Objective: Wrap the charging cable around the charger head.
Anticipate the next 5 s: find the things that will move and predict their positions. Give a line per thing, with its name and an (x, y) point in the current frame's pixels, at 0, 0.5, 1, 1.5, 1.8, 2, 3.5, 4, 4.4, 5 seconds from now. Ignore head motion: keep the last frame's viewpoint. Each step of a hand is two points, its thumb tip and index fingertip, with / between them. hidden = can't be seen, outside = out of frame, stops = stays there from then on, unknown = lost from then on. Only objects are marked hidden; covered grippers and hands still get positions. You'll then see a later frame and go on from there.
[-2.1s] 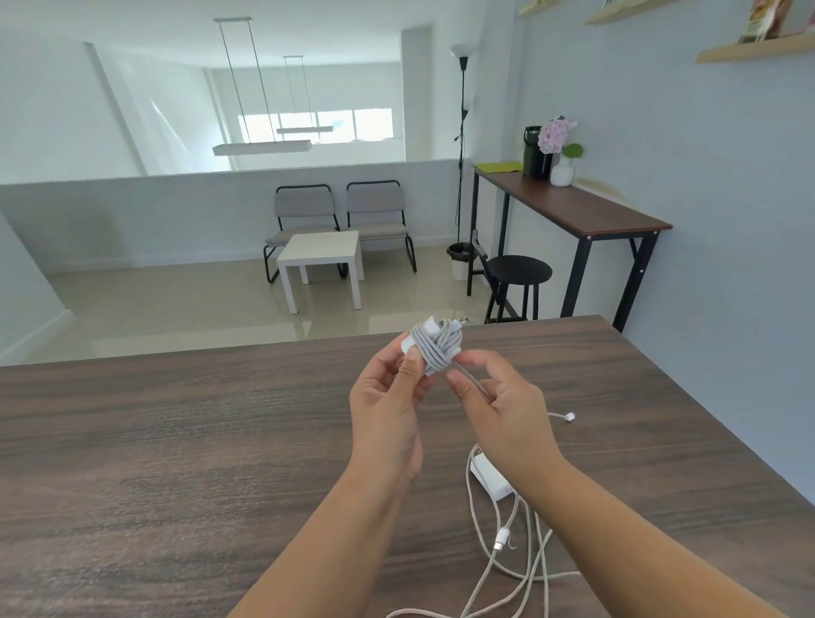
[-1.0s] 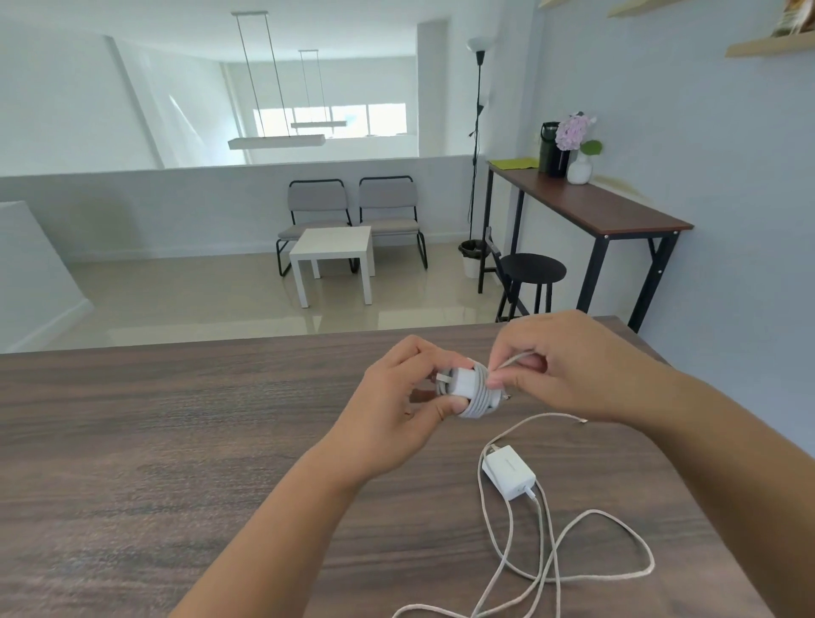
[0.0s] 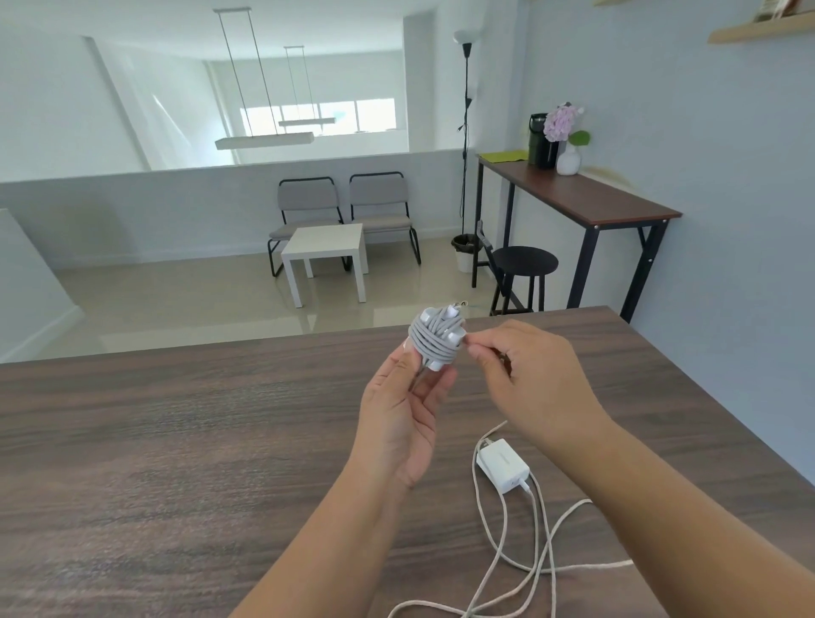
white charger with grey cable: (437, 336) (413, 338) (422, 343) (418, 334) (420, 334) (416, 335) (435, 359) (439, 373) stops
left hand: (418, 348)/(435, 335) (395, 340)/(417, 329) (397, 342)/(422, 328) (396, 332)/(419, 316) (388, 334)/(409, 318) (389, 337)/(399, 318) (427, 385)/(409, 360) (440, 396)/(423, 373) (438, 391)/(408, 324) (442, 390)/(432, 339)
right hand: (476, 342)/(462, 336) (456, 379)/(436, 370) (462, 353)/(460, 337) (458, 334)/(448, 335) (465, 330)/(464, 342) (467, 330)/(465, 336) (474, 362)/(462, 345) (475, 371)/(463, 362) (481, 373)/(470, 363) (486, 378)/(477, 365)

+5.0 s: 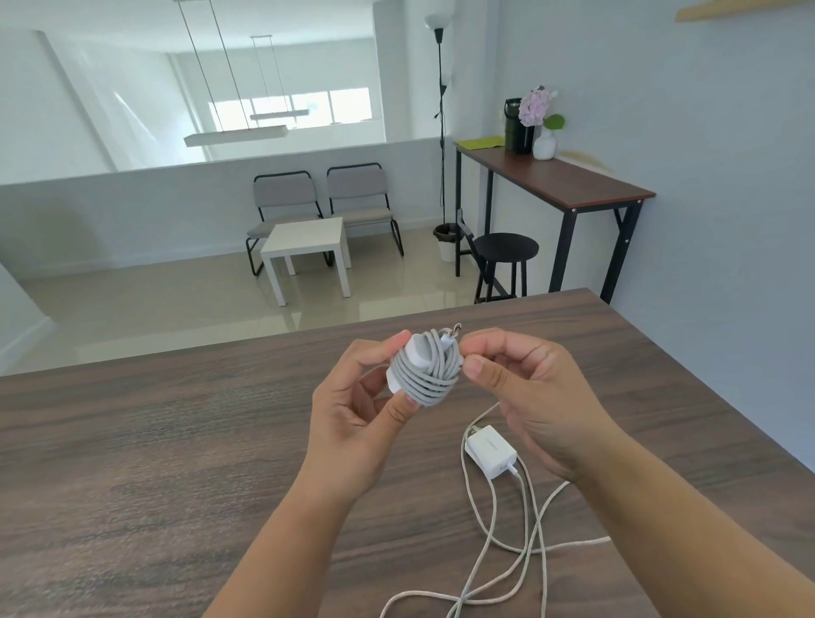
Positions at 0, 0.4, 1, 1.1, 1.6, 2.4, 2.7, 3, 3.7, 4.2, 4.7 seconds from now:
white charger with grey cable: (425, 367) (426, 372) (426, 366) (423, 363) (416, 351) (426, 362) (431, 362) (426, 363) (398, 348) (396, 346) (414, 350)
left hand: (423, 381)/(410, 330) (421, 396)/(412, 341) (420, 376)/(420, 349) (416, 370)/(419, 348) (406, 361)/(418, 343) (460, 404)/(407, 358) (453, 414)/(406, 352) (459, 412)/(402, 347) (434, 385)/(383, 332) (422, 373)/(382, 333) (433, 370)/(408, 333)
right hand: (466, 367)/(457, 355) (482, 365)/(473, 354) (463, 360)/(453, 346) (461, 361)/(450, 345) (454, 390)/(445, 380) (468, 388)/(460, 372) (475, 378)/(468, 361) (473, 372)/(462, 357) (449, 360)/(444, 367) (449, 348)/(443, 353) (452, 360)/(442, 360)

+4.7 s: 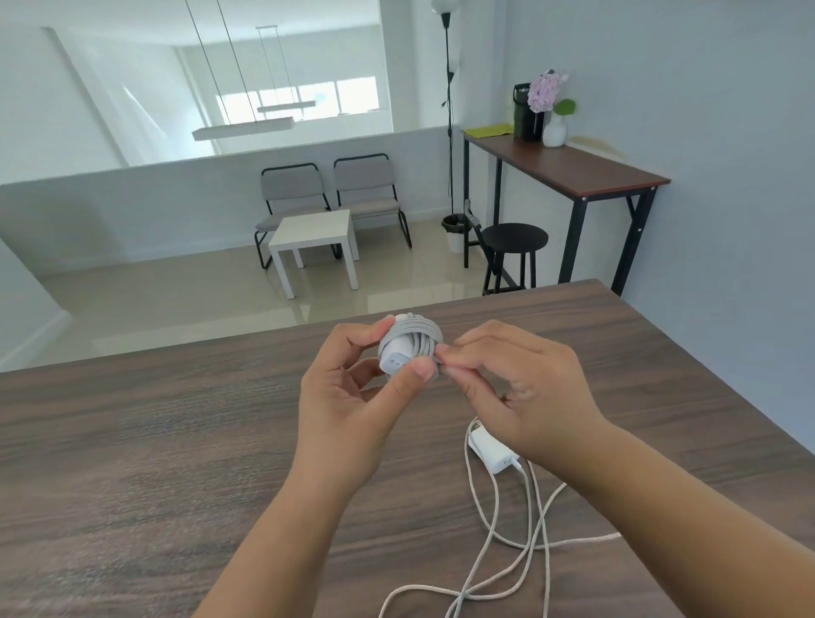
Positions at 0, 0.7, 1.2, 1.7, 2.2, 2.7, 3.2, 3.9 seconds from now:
left hand: (428, 366)/(404, 328) (436, 358)/(399, 315) (437, 372)/(405, 329) (422, 348)/(412, 320) (420, 370)/(412, 336) (421, 360)/(408, 326) (432, 373)/(408, 330) (427, 371)/(405, 335)
right hand: (449, 355)/(440, 355) (450, 343)/(448, 339) (444, 359)/(446, 349) (458, 351)/(460, 337) (445, 357)/(450, 349) (464, 365)/(460, 353) (451, 363)/(458, 358) (450, 358)/(451, 352)

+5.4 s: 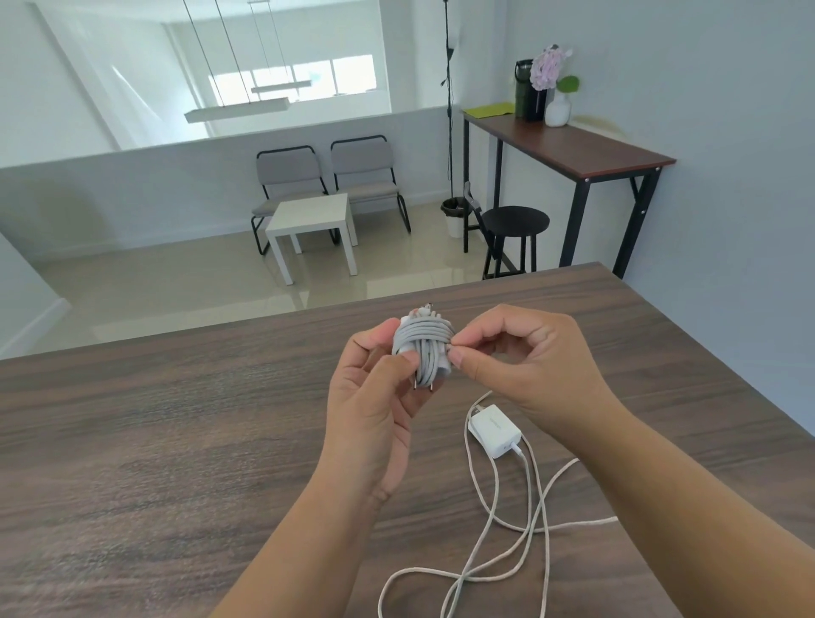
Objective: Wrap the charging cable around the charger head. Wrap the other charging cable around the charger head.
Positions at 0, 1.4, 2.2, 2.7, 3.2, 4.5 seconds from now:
white charger with grey cable: (423, 345) (399, 360) (355, 418) (361, 446) stops
white charger with white cable: (494, 431) (494, 431) (494, 431) (481, 439) (494, 435) (563, 369)
left hand: (415, 357)/(406, 328) (394, 353)/(398, 326) (379, 437)/(355, 399) (375, 454)/(356, 415) (484, 470)/(477, 452) (589, 381)/(579, 364)
right hand: (449, 359)/(454, 349) (460, 349)/(451, 305) (462, 366)/(441, 365) (478, 421)/(465, 416) (513, 462)/(524, 439) (573, 316)/(570, 310)

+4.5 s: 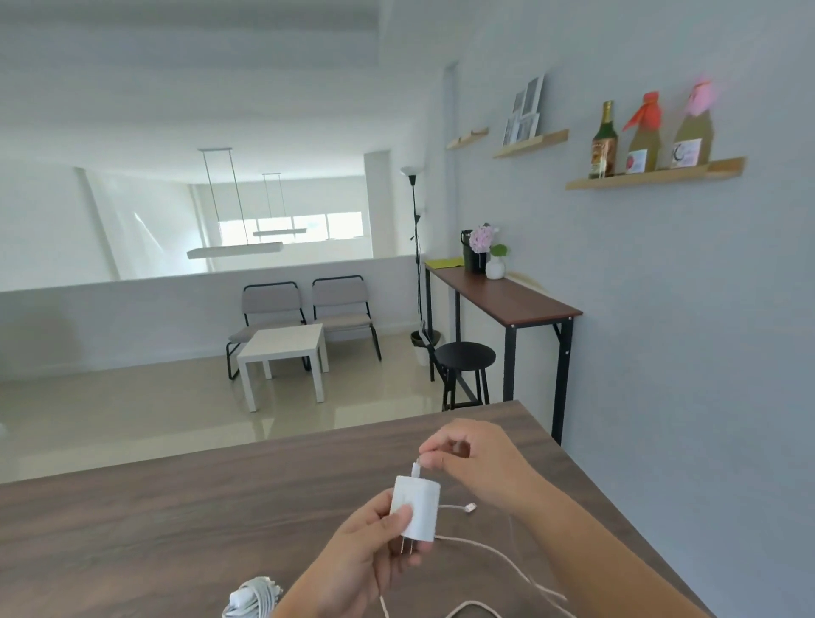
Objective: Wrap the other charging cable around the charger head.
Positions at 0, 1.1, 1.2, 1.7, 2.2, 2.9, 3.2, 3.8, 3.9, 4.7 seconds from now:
white charger with white cable: (415, 508) (331, 475) (334, 479) (326, 479) (352, 502) (384, 532) (390, 523) (363, 479) (357, 475) (366, 511)
left hand: (419, 519)/(432, 503) (330, 484)/(339, 470) (336, 490)/(338, 475) (325, 489)/(326, 470) (369, 510)/(339, 497) (395, 544)/(379, 511) (393, 538)/(386, 497) (363, 485)/(355, 466) (358, 477)/(344, 462) (369, 514)/(363, 486)
right hand: (420, 460)/(418, 454) (374, 526)/(363, 520) (377, 525)/(373, 527) (387, 503)/(373, 501) (381, 527)/(385, 534) (387, 491)/(384, 492) (389, 479)/(389, 484) (390, 506)/(377, 508) (386, 512)/(377, 514) (380, 483)/(379, 495)

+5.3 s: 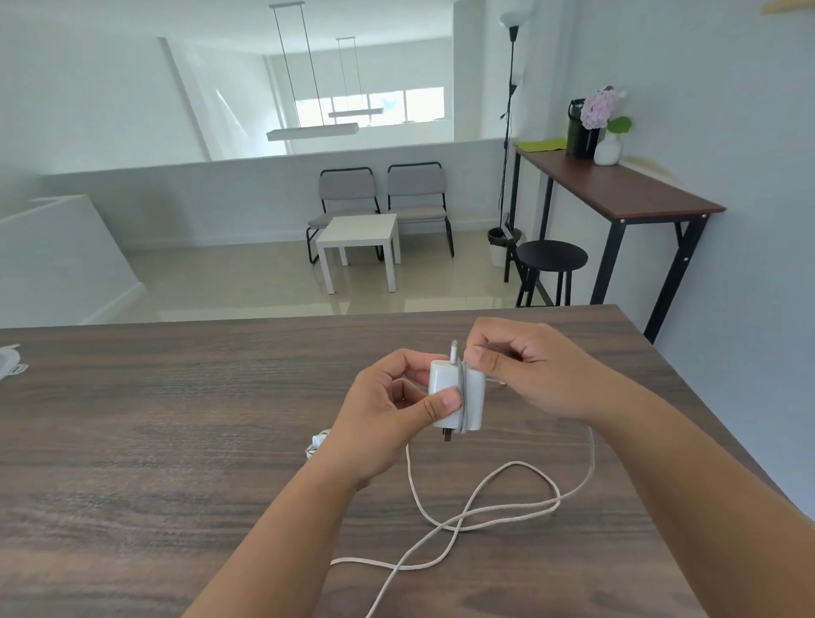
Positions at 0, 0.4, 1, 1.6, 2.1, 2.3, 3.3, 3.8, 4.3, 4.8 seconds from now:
white charger with white cable: (456, 396) (478, 403) (427, 351) (438, 374) (456, 379) (469, 399) (467, 415) (471, 418) (469, 415) (442, 365)
left hand: (459, 398)/(454, 370) (481, 409)/(476, 374) (426, 351)/(416, 344) (447, 370)/(437, 358) (460, 381)/(452, 364) (466, 399)/(466, 381) (479, 435)/(466, 391) (483, 423)/(471, 389) (474, 418)/(471, 383) (443, 357)/(435, 353)
right hand: (465, 355)/(477, 373) (478, 353)/(496, 360) (461, 405)/(463, 416) (461, 390)/(461, 398) (464, 382)/(475, 371) (480, 362)/(481, 350) (479, 372)/(478, 378) (479, 375)/(484, 378) (477, 363)/(506, 373) (472, 395)/(450, 380)

